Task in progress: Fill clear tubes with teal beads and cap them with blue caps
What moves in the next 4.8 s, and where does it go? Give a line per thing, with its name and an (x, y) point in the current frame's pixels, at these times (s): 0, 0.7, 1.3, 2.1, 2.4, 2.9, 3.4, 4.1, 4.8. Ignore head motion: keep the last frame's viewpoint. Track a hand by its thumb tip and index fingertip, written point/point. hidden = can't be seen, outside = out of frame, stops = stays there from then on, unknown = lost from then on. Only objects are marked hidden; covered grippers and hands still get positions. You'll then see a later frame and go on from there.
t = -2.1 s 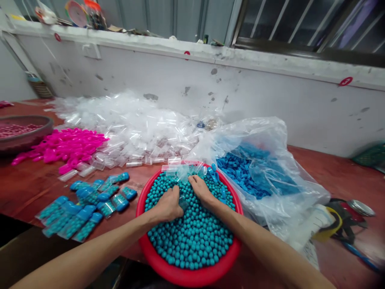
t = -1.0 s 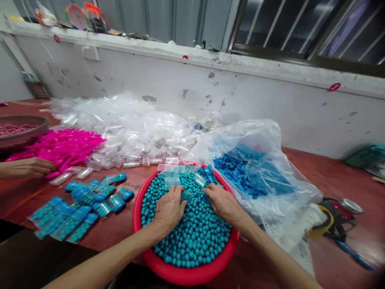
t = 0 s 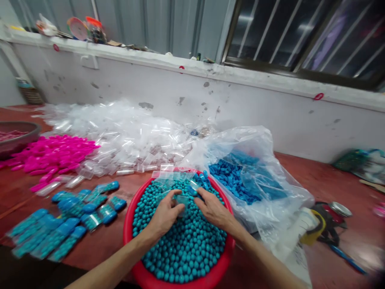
clear tube for teal beads: (180, 204) (174, 217) (181, 216) (179, 217) (187, 211) (186, 206) (186, 206) (183, 208) (182, 208)
blue cap: (194, 193) (195, 192) (194, 195) (189, 196) (192, 196) (195, 197) (195, 196) (194, 204) (188, 201)
left hand: (184, 206)/(182, 195) (172, 222)/(174, 220) (190, 212)/(190, 211) (179, 221)/(179, 221) (191, 216)/(189, 218) (190, 208)/(189, 207) (189, 208)/(188, 208) (187, 206)/(186, 207) (187, 209)/(187, 208)
right hand: (195, 198)/(193, 202) (193, 198)/(187, 192) (193, 194)/(192, 196) (194, 201)/(189, 199) (198, 201)/(194, 204) (199, 201)/(194, 195) (200, 200)/(194, 193) (195, 213)/(187, 203) (191, 203)/(182, 199)

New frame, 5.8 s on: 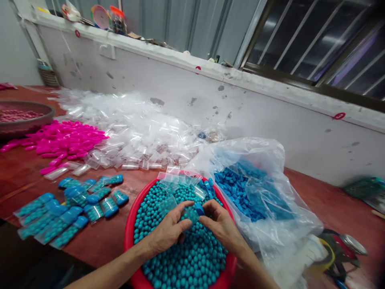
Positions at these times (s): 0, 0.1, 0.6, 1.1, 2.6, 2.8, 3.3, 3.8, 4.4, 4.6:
clear tube for teal beads: (189, 217) (190, 217) (187, 218) (183, 218) (116, 201) (114, 203) (123, 206) stops
blue cap: (199, 210) (200, 208) (193, 210) (189, 211) (124, 195) (120, 197) hidden hidden hidden hidden
clear tube for teal beads: hidden hidden hidden hidden (174, 211) (174, 211) (183, 216) (183, 225) (180, 224) (182, 220)
left hand: (193, 221)/(194, 204) (193, 222)/(195, 204) (193, 219)/(193, 203) (190, 215)/(190, 206) (122, 196)/(125, 186) (121, 194)/(121, 181) (180, 216)/(183, 215) (189, 218)/(187, 219) (189, 219)/(189, 216) (189, 218)/(189, 214)
right hand: (200, 216)/(199, 212) (202, 215)/(200, 211) (199, 216)/(195, 210) (198, 218)/(194, 207) (200, 210)/(197, 202) (190, 211)/(187, 201) (188, 218)/(184, 215) (214, 214)/(216, 206) (203, 221)/(197, 212) (197, 213)/(193, 204)

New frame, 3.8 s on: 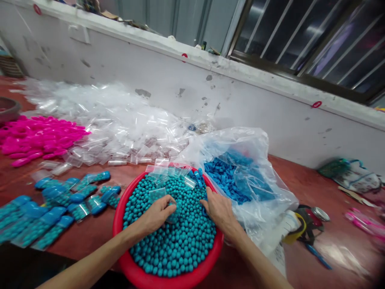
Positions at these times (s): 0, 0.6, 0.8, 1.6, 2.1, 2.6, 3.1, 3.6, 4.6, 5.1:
clear tube for teal beads: (172, 214) (170, 213) (171, 210) (172, 208) (173, 206) (169, 208) (174, 203) (171, 209) (123, 170) (123, 170)
blue cap: hidden hidden (187, 198) (180, 199) (180, 199) (175, 202) (179, 199) (175, 204) (130, 167) (130, 167)
clear tube for teal beads: (157, 195) (157, 195) (157, 195) (157, 195) (157, 195) (157, 195) (157, 195) (157, 195) (178, 210) (189, 218)
left hand: (178, 206)/(176, 209) (178, 207)/(178, 206) (178, 207)/(178, 203) (176, 206)/(178, 200) (176, 206)/(178, 192) (174, 203)/(175, 197) (176, 205)/(177, 189) (179, 205)/(182, 199) (139, 199)/(146, 193) (148, 203)/(156, 198)
right hand: (203, 201)/(205, 194) (192, 209)/(187, 201) (186, 202)/(183, 194) (180, 200)/(176, 201) (182, 201)/(176, 202) (180, 208)/(175, 211) (172, 212)/(174, 186) (162, 230)/(169, 191) (154, 202)/(152, 190) (192, 220)/(187, 212)

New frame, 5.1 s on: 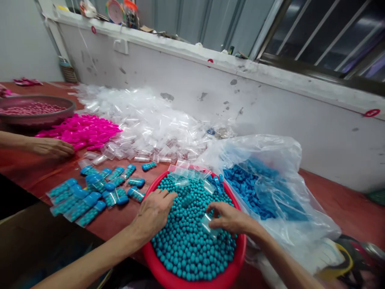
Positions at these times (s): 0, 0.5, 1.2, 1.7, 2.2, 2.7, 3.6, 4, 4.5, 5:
clear tube for teal beads: (209, 223) (200, 208) (198, 213) (199, 211) (193, 215) (195, 214) (193, 214) (193, 212) (194, 216) (194, 212)
blue cap: hidden hidden hidden hidden (219, 184) (218, 202) (216, 213) (205, 214) (203, 208) (202, 211)
left hand: (170, 201)/(177, 197) (179, 200)/(184, 197) (193, 219)/(195, 213) (199, 218)/(200, 218) (202, 213)/(199, 210) (201, 212)/(201, 207) (200, 211)/(198, 207) (198, 215)/(201, 207) stops
right hand: (211, 226)/(205, 216) (196, 210)/(194, 197) (205, 216)/(202, 211) (204, 207)/(201, 207) (218, 192)/(216, 186) (222, 202)/(217, 193) (222, 211)/(218, 201) (222, 221)/(215, 222) (204, 215)/(198, 205) (207, 218)/(197, 207)

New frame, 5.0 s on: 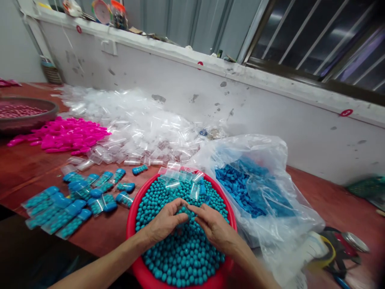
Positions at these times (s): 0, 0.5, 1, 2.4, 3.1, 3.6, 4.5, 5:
clear tube for teal beads: (185, 215) (185, 214) (185, 213) (183, 218) (185, 216) (143, 200) hidden hidden
blue cap: (192, 214) (199, 219) (202, 213) (187, 210) (185, 208) (150, 196) hidden hidden
clear tube for teal beads: hidden hidden hidden hidden hidden hidden (182, 202) (182, 220)
left hand: (189, 217)/(190, 211) (187, 214)/(189, 208) (187, 215)/(189, 209) (190, 214)/(191, 206) (192, 211)/(195, 205) (151, 201)/(154, 189) (182, 208)/(183, 210) (189, 216)/(187, 220)
right hand: (198, 220)/(188, 210) (201, 223)/(193, 210) (202, 217)/(195, 205) (199, 210)/(198, 193) (177, 235)/(186, 197) (190, 221)/(189, 200) (185, 207)/(181, 201) (197, 229)/(195, 227)

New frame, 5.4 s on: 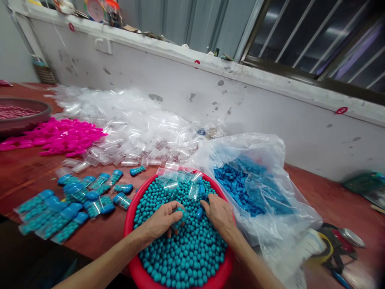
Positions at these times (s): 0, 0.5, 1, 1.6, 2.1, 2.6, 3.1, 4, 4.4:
clear tube for teal beads: (179, 219) (180, 216) (179, 216) (177, 214) (177, 220) (177, 218) (176, 223) (114, 220) (114, 220)
blue cap: (203, 201) (189, 212) (184, 209) (182, 208) (181, 210) (179, 208) (175, 211) (116, 208) (116, 208)
left hand: (187, 212)/(185, 214) (184, 213)/(185, 212) (183, 214)/(186, 206) (183, 214)/(184, 204) (183, 214)/(183, 206) (184, 214)/(189, 202) (180, 214)/(186, 208) (181, 210)/(185, 199) (179, 209)/(182, 211)
right hand: (204, 201)/(208, 204) (192, 208)/(188, 211) (189, 214)/(184, 209) (187, 214)/(185, 221) (192, 208)/(192, 189) (170, 234)/(182, 194) (168, 236)/(173, 200) (190, 212)/(187, 214) (208, 196)/(202, 190)

